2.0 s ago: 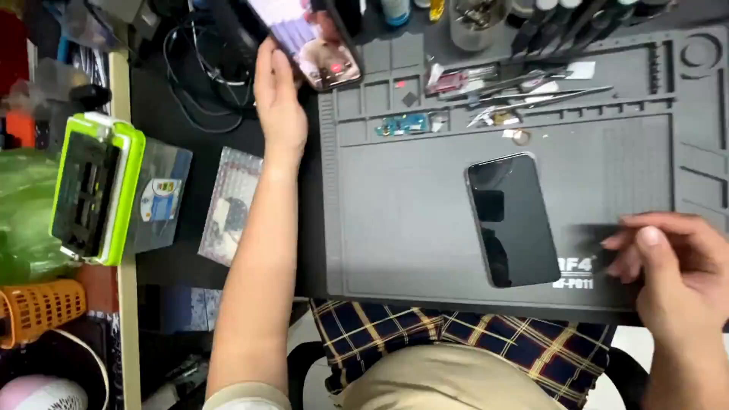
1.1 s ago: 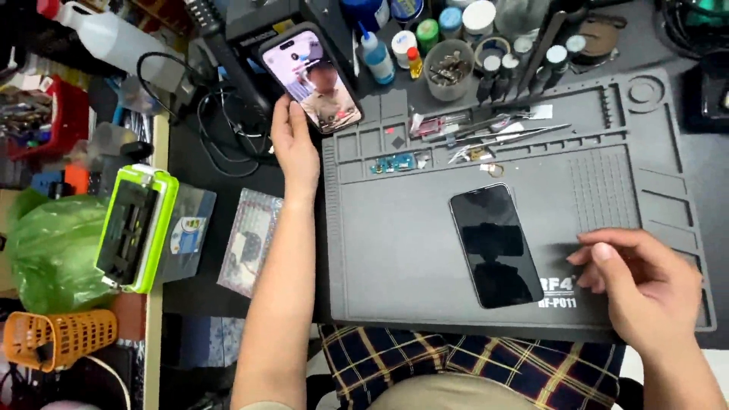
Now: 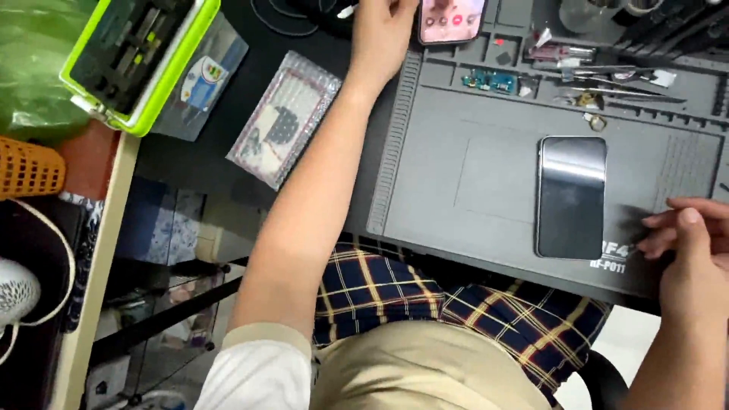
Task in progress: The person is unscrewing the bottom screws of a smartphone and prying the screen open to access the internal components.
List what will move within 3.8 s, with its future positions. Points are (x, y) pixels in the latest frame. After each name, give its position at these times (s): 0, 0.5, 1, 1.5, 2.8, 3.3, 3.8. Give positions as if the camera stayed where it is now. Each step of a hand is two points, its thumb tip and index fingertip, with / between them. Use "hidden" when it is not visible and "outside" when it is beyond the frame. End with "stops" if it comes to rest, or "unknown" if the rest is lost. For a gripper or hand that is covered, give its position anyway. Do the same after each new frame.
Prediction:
silver smartphone with black screen: (571, 197) (571, 197) (571, 197) (548, 206) (532, 247) (511, 261) (446, 235)
left hand: outside/(401, 9) outside (485, 229)/(489, 189) (493, 231)/(492, 216) (471, 236)/(476, 229) (521, 250)/(526, 232) (480, 236)/(450, 196)
right hand: (690, 209)/(674, 202) (679, 206)/(665, 205) (602, 236)/(625, 208) (547, 232)/(566, 201) (605, 265)/(589, 243) (532, 292)/(545, 267) outside

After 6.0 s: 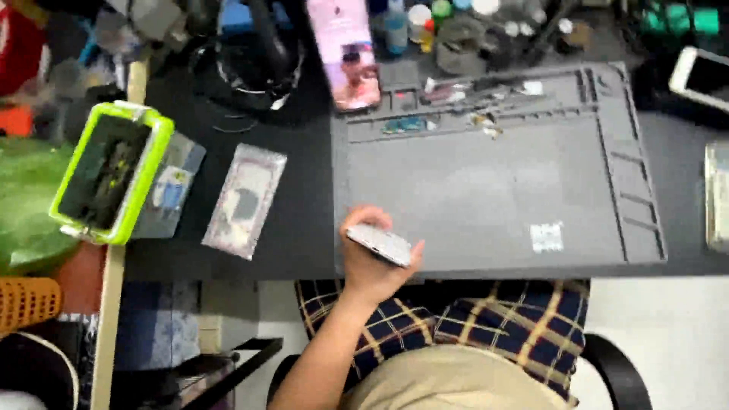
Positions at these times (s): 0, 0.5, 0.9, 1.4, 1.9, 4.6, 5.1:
silver smartphone with black screen: (378, 244) (374, 239) (373, 240) (422, 253) (429, 249) (433, 260) (443, 258)
black precision screwdriver: hidden hidden hidden (560, 292) (523, 250) hidden hidden
left hand: (421, 246)/(381, 221) (423, 239)/(370, 214) (419, 238)/(371, 213) (454, 271)/(410, 227) (446, 258)/(415, 239) (432, 265)/(420, 262) (433, 264)/(419, 265)

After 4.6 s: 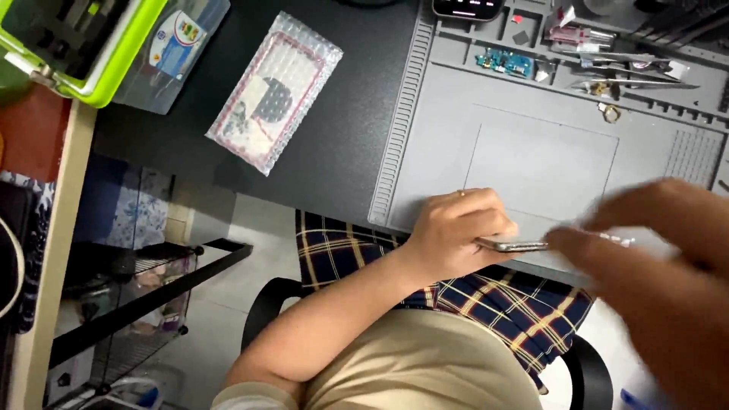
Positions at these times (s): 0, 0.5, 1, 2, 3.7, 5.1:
silver smartphone with black screen: (524, 245) (541, 247) (531, 251) (528, 256) (537, 259) (539, 270)
black precision screwdriver: hidden hidden (603, 301) (709, 161) (666, 294) hidden
left hand: (526, 252)/(501, 240) (529, 251)/(500, 243) (520, 246)/(505, 242) (507, 235)/(504, 250) (554, 275)/(571, 247) (566, 281)/(574, 260)

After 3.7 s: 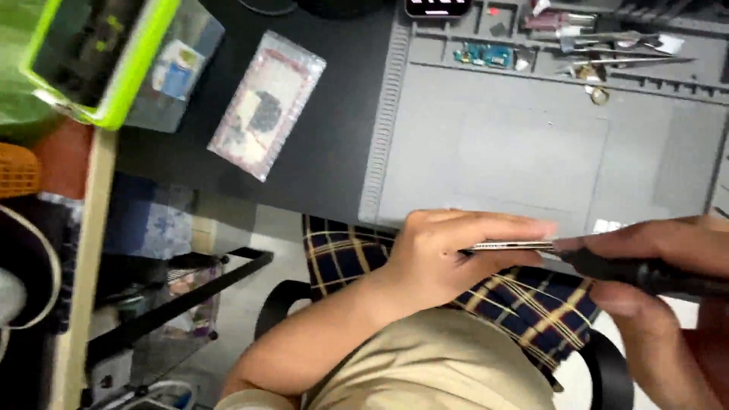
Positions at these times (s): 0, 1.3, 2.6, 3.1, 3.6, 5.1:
silver smartphone with black screen: (513, 246) (511, 257) (508, 254) (504, 252) (513, 250) (501, 222)
black precision screwdriver: (638, 273) hidden (680, 251) (553, 318) (621, 129) outside
left hand: (534, 262)/(542, 232) (546, 267)/(546, 244) (541, 275)/(538, 238) (532, 273)/(546, 253) (543, 303)/(546, 264) (493, 221)/(500, 189)
right hand: (601, 272)/(590, 243) (601, 296)/(586, 265) (708, 291)/(723, 289) (553, 303)/(534, 254) (594, 136)/(596, 128) (700, 84)/(691, 68)

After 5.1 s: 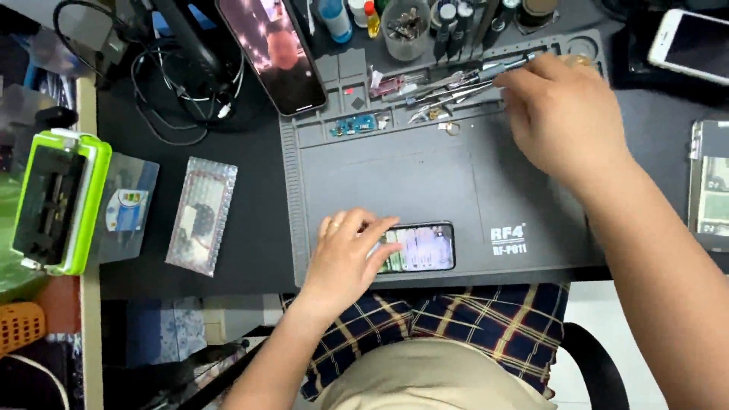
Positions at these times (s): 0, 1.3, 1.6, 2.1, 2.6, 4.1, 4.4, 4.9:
silver smartphone with black screen: (404, 248) (385, 251) (386, 252) (389, 252) (355, 246) (393, 255) (404, 256) (407, 259)
black precision screwdriver: (501, 66) (445, 82) (445, 82) (445, 82) (445, 82) hidden hidden hidden
small black pry tool with metal blade: hidden (499, 90) (525, 94) (506, 179) (416, 267) (438, 204) (458, 225) (440, 239)
left hand: (398, 249)/(396, 221) (391, 282)/(368, 235) (390, 281)/(370, 236) (391, 285)/(369, 234) (383, 278)/(387, 275) (380, 288)/(365, 236) (373, 283)/(372, 236) (343, 272)/(374, 243)
right hand: (513, 95)/(503, 85) (500, 94)/(509, 80) (529, 88)/(520, 64) (505, 183)/(510, 172) (428, 281)/(428, 252) (438, 212)/(439, 192) (458, 231)/(467, 216) (436, 238)/(442, 235)

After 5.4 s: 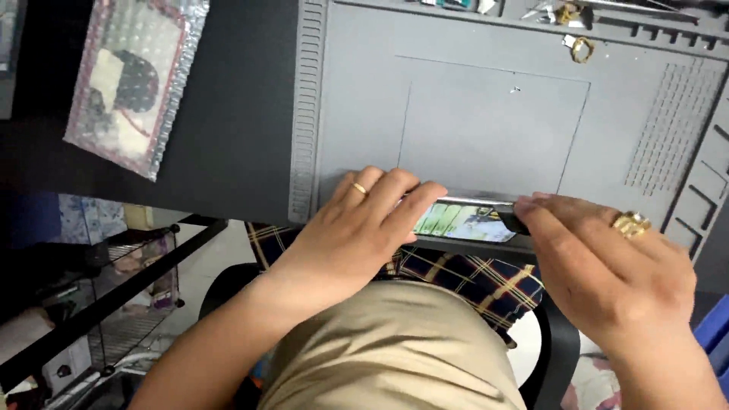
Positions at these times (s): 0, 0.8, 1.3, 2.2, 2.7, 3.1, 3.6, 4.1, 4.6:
silver smartphone with black screen: (461, 219) (459, 214) (452, 217) (433, 208) (418, 206) (419, 209) (454, 214) (453, 207) (443, 207)
small black pry tool with metal blade: (515, 220) (518, 216) (502, 209) (468, 217) (477, 216) (472, 216) (630, 136) (568, 56) (568, 56)
left hand: (401, 219)/(434, 197) (412, 237)/(438, 187) (419, 240)/(435, 189) (415, 201)/(420, 191) (400, 194)/(404, 208) (402, 200)/(413, 214) (417, 212)/(424, 215) (428, 212)/(441, 218) (472, 220)/(476, 233)
right hand: (552, 198)/(523, 211) (527, 210)/(526, 199) (530, 193)/(520, 194) (471, 216)/(480, 206) (463, 214)/(482, 209) (462, 214)/(487, 208) (609, 140)/(624, 135) (540, 244)/(510, 183) (528, 233)/(498, 195)

